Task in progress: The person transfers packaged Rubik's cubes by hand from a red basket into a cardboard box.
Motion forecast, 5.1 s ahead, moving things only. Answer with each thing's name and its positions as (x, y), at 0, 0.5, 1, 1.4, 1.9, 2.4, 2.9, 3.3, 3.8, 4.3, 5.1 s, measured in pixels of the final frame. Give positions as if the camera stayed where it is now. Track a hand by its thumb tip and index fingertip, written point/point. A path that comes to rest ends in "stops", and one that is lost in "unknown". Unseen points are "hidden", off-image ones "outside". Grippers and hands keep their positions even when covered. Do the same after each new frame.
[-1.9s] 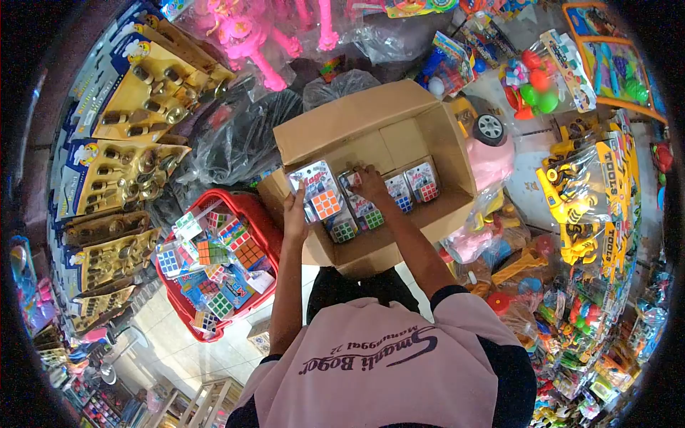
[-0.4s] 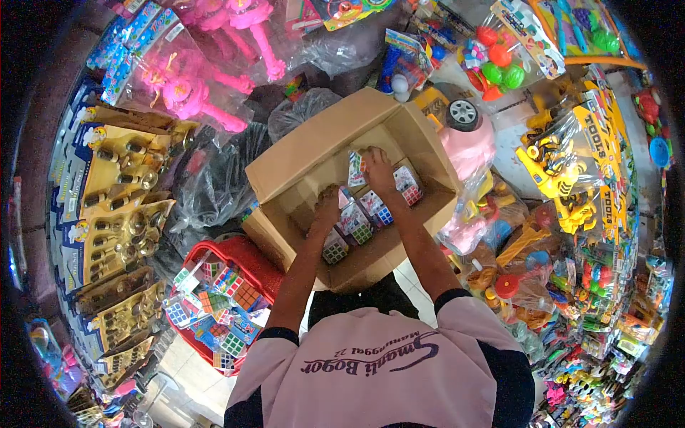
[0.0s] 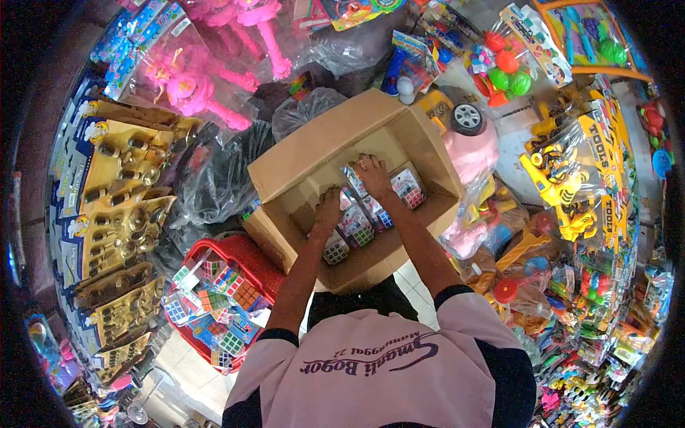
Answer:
Rubik's cube in clear blister pack: (177, 310) (177, 310) (177, 310) (177, 310) (177, 310) (177, 310) (177, 310) (177, 310) (180, 311) (196, 304) (180, 293)
left hand: (339, 210)/(338, 188) (341, 212)/(337, 187) (340, 210)/(339, 186) (336, 218)/(326, 200) (354, 325)/(358, 323) (329, 328)/(326, 322) (298, 346)/(296, 337) (240, 395)/(243, 387) (158, 330)/(155, 321) (175, 320)/(171, 313) (161, 324)/(167, 315)
right hand: (366, 176)/(354, 163) (369, 184)/(356, 173) (371, 193)/(356, 173) (383, 221)/(385, 206) (382, 295)/(387, 290) (362, 320)/(365, 314) (345, 331)/(350, 326) (274, 354)/(278, 352) (186, 342)/(187, 330) (176, 305)/(185, 302) (179, 341)/(175, 325)

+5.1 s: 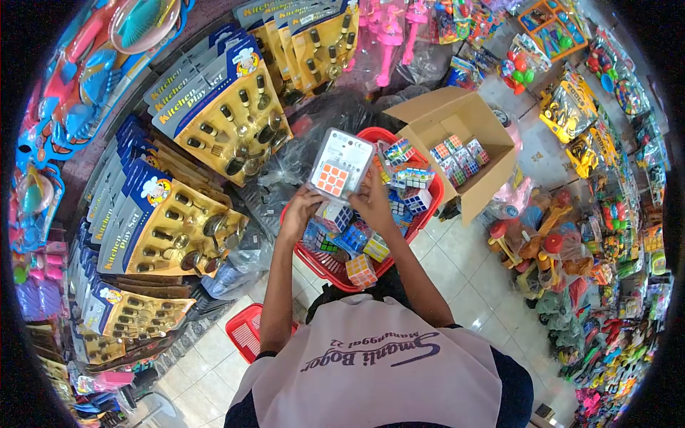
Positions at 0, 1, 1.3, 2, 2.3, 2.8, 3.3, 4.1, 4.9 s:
Rubik's cube in clear blister pack: (340, 167) (307, 202) (308, 203) (412, 201) (445, 196) (442, 164) (414, 121) (404, 126) (408, 129)
packaged Rubik's cube, green face, blue card: (334, 215) (341, 218) (358, 211) (465, 202) (492, 205) (488, 173) (461, 132) (421, 142) (421, 159)
left hand: (308, 191)/(320, 184) (288, 204)/(305, 199) (290, 207)/(308, 199) (412, 193)/(428, 193) (452, 191)/(462, 191) (449, 150)/(460, 153) (418, 105)/(432, 108) (412, 109)/(414, 113) (414, 112)/(417, 117)
right hand: (351, 193)/(366, 160) (338, 238)/(347, 209) (367, 234)/(377, 197) (467, 233)/(475, 203) (492, 233)/(497, 205) (491, 194)/(485, 164) (468, 145)/(466, 123) (420, 149)/(422, 130) (423, 166)/(417, 151)

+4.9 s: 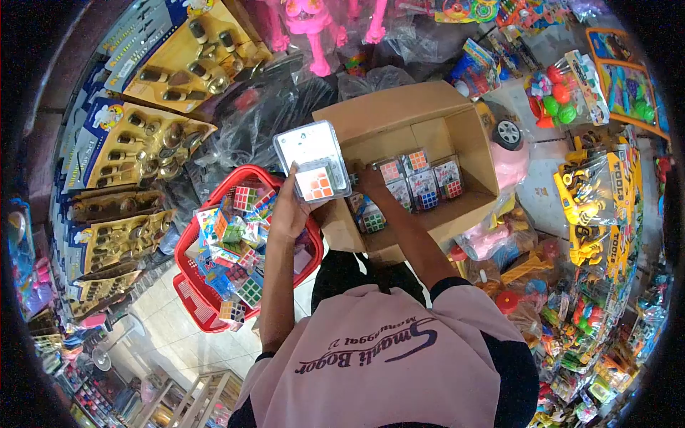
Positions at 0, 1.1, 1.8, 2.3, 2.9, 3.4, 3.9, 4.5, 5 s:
Rubik's cube in clear blister pack: (314, 164) (335, 159) (407, 194) (451, 177) (444, 140) (438, 142) (435, 156) (439, 155) (442, 154)
left hand: (292, 168)/(311, 163) (317, 167)/(335, 164) (402, 194)/(407, 188) (379, 183)/(364, 163) (382, 181)/(370, 161) (420, 170)/(418, 147) (421, 165)/(421, 148) (411, 172)/(405, 148) (388, 174)/(388, 155)
right hand: (354, 189)/(356, 166) (373, 212)/(376, 197) (430, 190)/(409, 184) (454, 186)/(451, 171) (460, 146)/(464, 124) (456, 143)/(447, 128) (448, 156)/(443, 140) (439, 162)/(437, 144) (423, 173)/(420, 155)

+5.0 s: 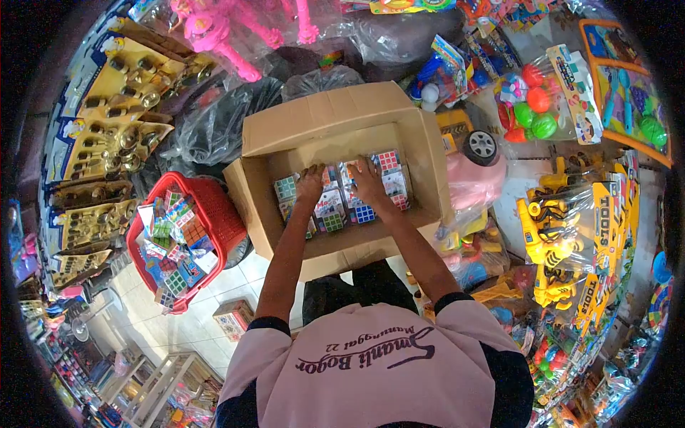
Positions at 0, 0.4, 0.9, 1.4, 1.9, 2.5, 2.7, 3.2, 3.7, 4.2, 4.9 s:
packaged Rubik's cube, white face, colourful card: hidden hidden hidden (156, 240) (156, 240) (156, 240) (156, 240) (156, 240) (156, 240) (156, 240) (146, 228)
left hand: (321, 182)/(321, 162) (314, 185)/(323, 165) (313, 185)/(321, 163) (304, 233)/(301, 219) (292, 282)/(293, 277) (253, 289)/(256, 285) (253, 289)/(258, 285) (243, 307)/(247, 306) (193, 343)/(196, 337) (129, 275)/(130, 266) (140, 243)/(141, 231)
right hand: (354, 184)/(351, 165) (331, 210)/(318, 200) (327, 209)/(319, 201) (346, 230)/(341, 219) (366, 275)/(371, 273) (306, 293)/(312, 288) (310, 305)/(316, 302) (284, 336)/(289, 332) (247, 319)/(248, 316) (167, 301)/(167, 297) (145, 243)/(141, 232)

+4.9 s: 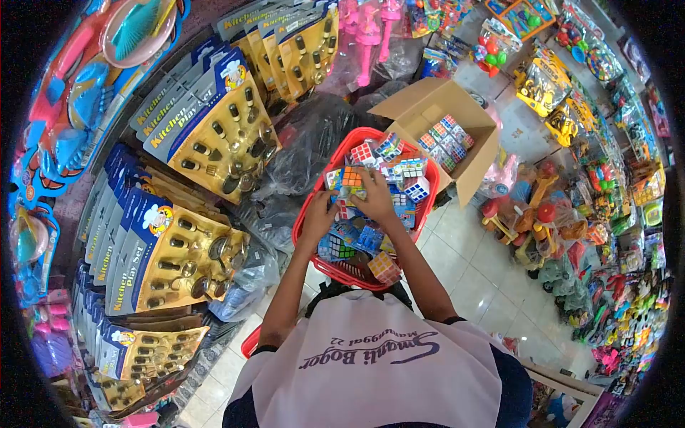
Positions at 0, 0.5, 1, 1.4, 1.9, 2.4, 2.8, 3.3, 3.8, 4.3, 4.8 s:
packaged Rubik's cube, white face, colourful card: (336, 193) (326, 196) (302, 199) (296, 193) (318, 200) (321, 204) (327, 223) (366, 224) (395, 214) (381, 204) (383, 224)
packaged Rubik's cube, red and orange faces: (364, 155) (364, 155) (366, 165) (366, 166) (377, 179) (393, 195) (378, 215) (403, 215) (414, 194) (400, 201) (408, 210)
left hand: (340, 204)/(336, 192) (322, 205)/(321, 201) (290, 207)/(285, 194) (284, 201)/(280, 190) (299, 195)/(304, 196) (302, 193)/(310, 196) (307, 204)/(317, 209) (349, 202)/(357, 204) (379, 196)/(385, 194) (360, 195)/(366, 188) (362, 213)/(370, 208)
right hand: (351, 196)/(359, 169) (355, 209)/(362, 192) (372, 202)/(377, 184) (373, 194)/(375, 178) (388, 187)/(399, 190) (405, 206)/(416, 177) (402, 217)/(396, 206) (420, 205)/(418, 202) (413, 192)/(407, 191) (397, 180)/(385, 177) (414, 198)/(395, 196)

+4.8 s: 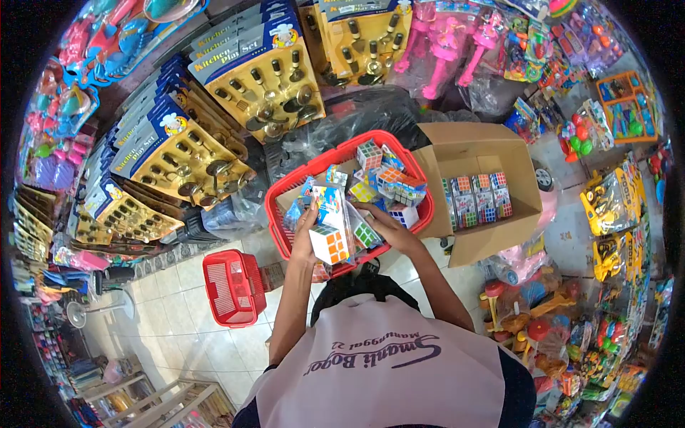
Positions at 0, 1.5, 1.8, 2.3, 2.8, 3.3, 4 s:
packaged Rubik's cube, white face, colourful card: (331, 225) (450, 238) (459, 232) (442, 191) (449, 177) (456, 174) (461, 182)
packaged Rubik's cube, red and orange faces: (363, 228) (488, 249) (492, 237) (489, 211) (487, 197) (474, 194) (466, 195)
left hand: (311, 203)/(325, 203) (439, 235)/(440, 225) (452, 229)/(444, 220) (434, 186)/(423, 181) (441, 170)/(435, 167) (447, 172)/(444, 168) (453, 181)/(451, 175)
right hand: (365, 219)/(353, 206) (495, 256)/(490, 236) (500, 248)/(492, 234) (498, 214)/(489, 208) (492, 200)/(490, 197) (480, 195)/(484, 190) (471, 199)/(475, 189)

